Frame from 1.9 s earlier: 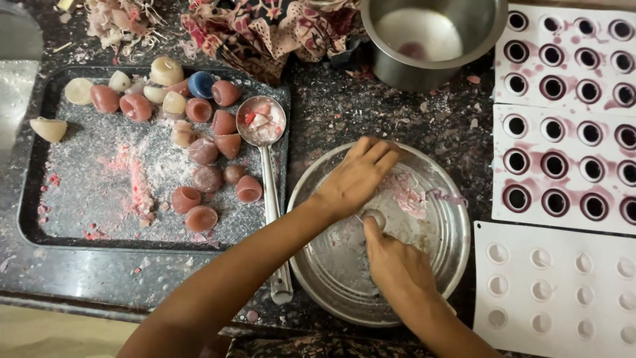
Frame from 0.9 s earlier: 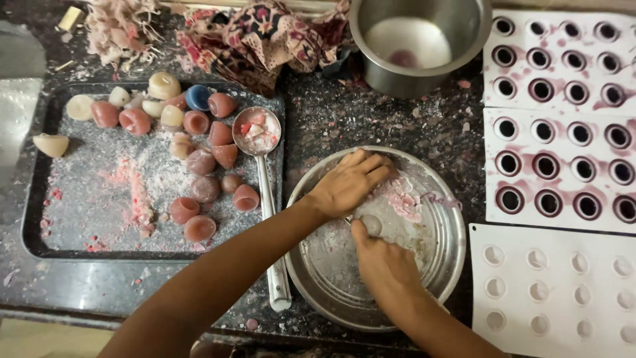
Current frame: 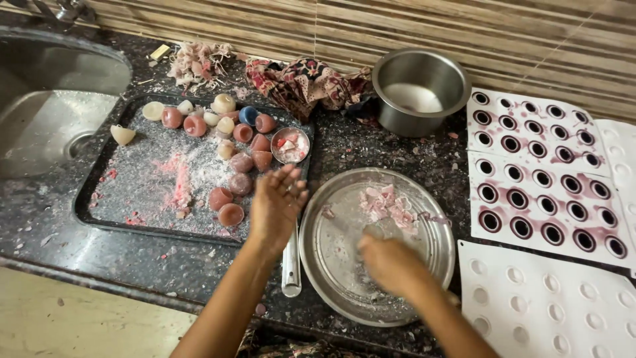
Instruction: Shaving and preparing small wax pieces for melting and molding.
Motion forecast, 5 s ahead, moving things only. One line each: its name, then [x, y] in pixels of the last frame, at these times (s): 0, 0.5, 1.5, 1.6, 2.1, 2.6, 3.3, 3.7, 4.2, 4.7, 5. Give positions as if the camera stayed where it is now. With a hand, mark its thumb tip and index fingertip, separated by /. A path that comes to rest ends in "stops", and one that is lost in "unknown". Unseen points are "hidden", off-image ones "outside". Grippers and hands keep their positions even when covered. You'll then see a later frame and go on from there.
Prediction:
knife with cream handle: [366, 235] [414, 207] [357, 224] [351, 226] [360, 227] [359, 222] [357, 220] [353, 221] [356, 222] [379, 222] [362, 221]
mauve wax fragment: [353, 210] [361, 200] [345, 225] stops
left hand: [271, 173]/[293, 169] [370, 200]/[364, 186] [314, 216]/[332, 194] [323, 197]/[343, 176] [360, 196]/[378, 168] [359, 199]/[378, 180] [359, 201]/[381, 179] [362, 207]/[379, 192] [352, 181]/[360, 172] [352, 228]/[344, 220] [352, 226]/[344, 221]
right hand: [370, 238]/[378, 266] [422, 232]/[421, 237] [372, 248]/[373, 244] [368, 246]/[369, 245] [368, 239]/[366, 230] [368, 235]/[368, 229] [367, 231]/[366, 224] [367, 235]/[366, 228] [376, 245]/[374, 243] [389, 245]/[394, 252] [376, 241]/[380, 242]

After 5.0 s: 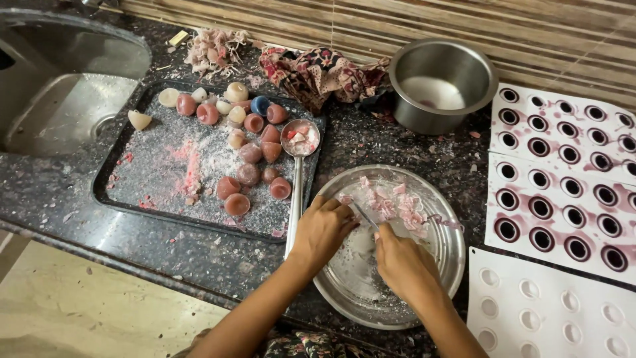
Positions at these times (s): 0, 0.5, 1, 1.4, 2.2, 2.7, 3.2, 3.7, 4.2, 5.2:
knife with cream handle: [367, 218] [359, 217] [361, 212] [362, 212] [380, 211] [360, 208] [357, 214] [356, 213] [348, 240] [456, 231]
mauve wax fragment: [353, 221] [351, 219] [349, 210] [351, 210] [356, 191] [346, 209] [347, 215] [347, 220] [347, 220] hidden
left hand: [355, 222]/[347, 217] [353, 222]/[344, 192] [337, 218]/[349, 194] [336, 217]/[349, 197] [355, 196]/[345, 185] [348, 219]/[340, 204] [331, 220]/[348, 188] [330, 221]/[343, 191] [327, 216]/[336, 191] [418, 274]/[427, 230]
right hand: [380, 240]/[385, 240] [375, 238]/[377, 238] [375, 232]/[377, 231] [375, 230]/[376, 227] [400, 239]/[400, 238] [374, 234]/[376, 227] [367, 237]/[373, 224] [365, 232]/[370, 226] [375, 255]/[374, 255] [462, 256]/[465, 257]

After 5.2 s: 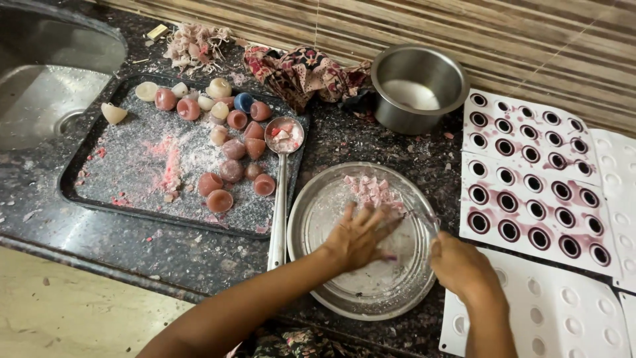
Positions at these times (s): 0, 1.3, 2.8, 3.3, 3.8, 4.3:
knife with cream handle: [430, 225] [399, 217] [396, 219] [378, 228] [368, 224] [386, 190]
small brownish-pink wax cup: [254, 171] [283, 184] hidden [358, 227] [359, 231] hidden
left hand: [396, 265]/[404, 224] [281, 183]/[280, 174] [353, 222]/[344, 216] [353, 232]/[357, 206] [355, 235]/[356, 225] [354, 222]/[352, 211]
right hand: [436, 247]/[439, 249] [415, 243]/[413, 243] [412, 235]/[410, 226] [409, 231]/[399, 229] [384, 218]/[391, 223] [359, 229]/[356, 215]

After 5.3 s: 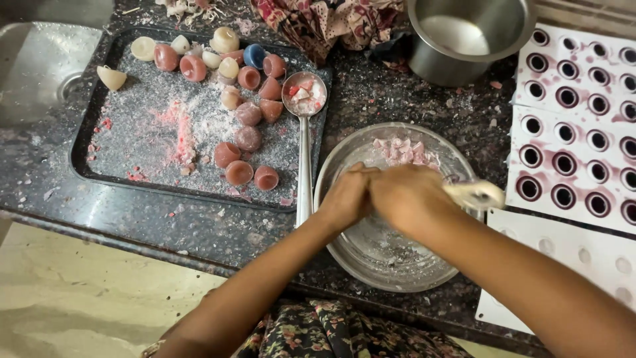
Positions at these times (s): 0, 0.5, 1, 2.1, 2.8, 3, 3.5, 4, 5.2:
knife with cream handle: [452, 194] [387, 205] [400, 208] [368, 193] [371, 191] [371, 189] [370, 186] [374, 210] [378, 185]
small brownish-pink wax cup: hidden [373, 201] [369, 183] [364, 191] stops
left hand: [370, 195]/[385, 186] [376, 200]/[382, 190] [361, 182]/[372, 172] [333, 178]/[357, 138] [381, 157]/[399, 136] [381, 155]/[400, 134] [376, 158]/[399, 132] [363, 161]/[368, 154] [409, 140]/[410, 121]
right hand: [406, 212]/[410, 212] [410, 220]/[402, 209] [417, 228]/[417, 237] [389, 218]/[387, 199] [386, 216]/[381, 205] [386, 214]/[381, 202] [385, 209]/[379, 198] [396, 239]/[383, 218] [385, 207]/[388, 203]

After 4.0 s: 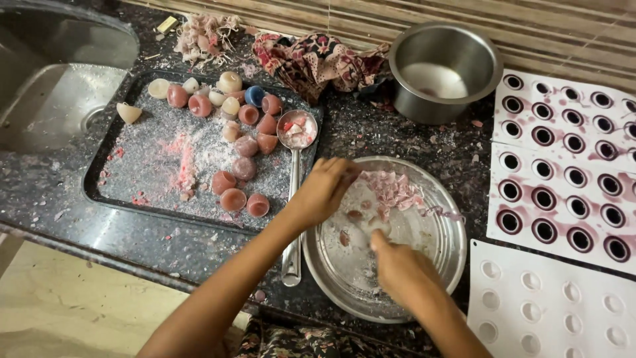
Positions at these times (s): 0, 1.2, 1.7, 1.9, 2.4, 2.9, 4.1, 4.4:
knife with cream handle: [366, 229] [370, 205] [367, 209] [364, 211] [385, 223] [418, 226] [369, 216] [359, 217]
small brownish-pink wax cup: [354, 217] [354, 217] [354, 217] [354, 217] [354, 217] [377, 206] [353, 214] [349, 214]
left hand: [353, 181]/[358, 175] [397, 162]/[398, 144] [390, 175]/[396, 160] [385, 180]/[399, 163] [346, 193]/[344, 179] [361, 198]/[372, 180] [353, 220]/[347, 210] [351, 219]/[340, 198]
right hand: [386, 258]/[375, 238] [377, 226]/[380, 223] [373, 226]/[371, 211] [378, 227]/[373, 221] [400, 243]/[400, 237] [439, 265]/[432, 253] [388, 245]/[387, 240] [377, 239]/[380, 244]

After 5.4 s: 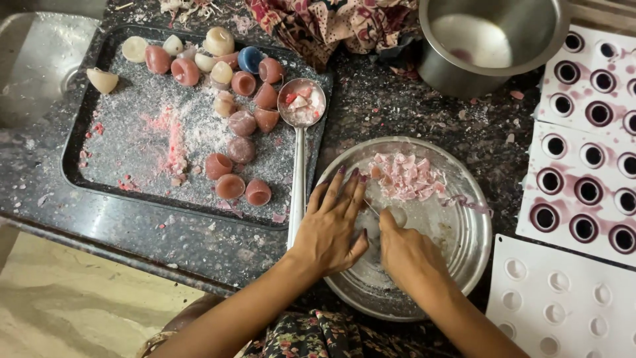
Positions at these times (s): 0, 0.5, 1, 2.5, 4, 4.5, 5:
knife with cream handle: [373, 208] [378, 201] [378, 207] [432, 215] [415, 234] [413, 234] [408, 213]
pink wax cup: [219, 166] [219, 166] [219, 166] [272, 173] [377, 217] [380, 214] [382, 205]
left hand: [365, 237]/[357, 182] [357, 230]/[352, 182] [334, 218]/[339, 181] [250, 173]/[276, 167] [376, 223]/[384, 210] [385, 223]/[388, 211] [365, 206]/[386, 200]
right hand: [384, 229]/[388, 220] [391, 230]/[395, 229] [410, 228]/[411, 232] [446, 250]/[446, 255] [442, 264]/[437, 256] [450, 254]/[423, 222] [437, 214]/[442, 223]

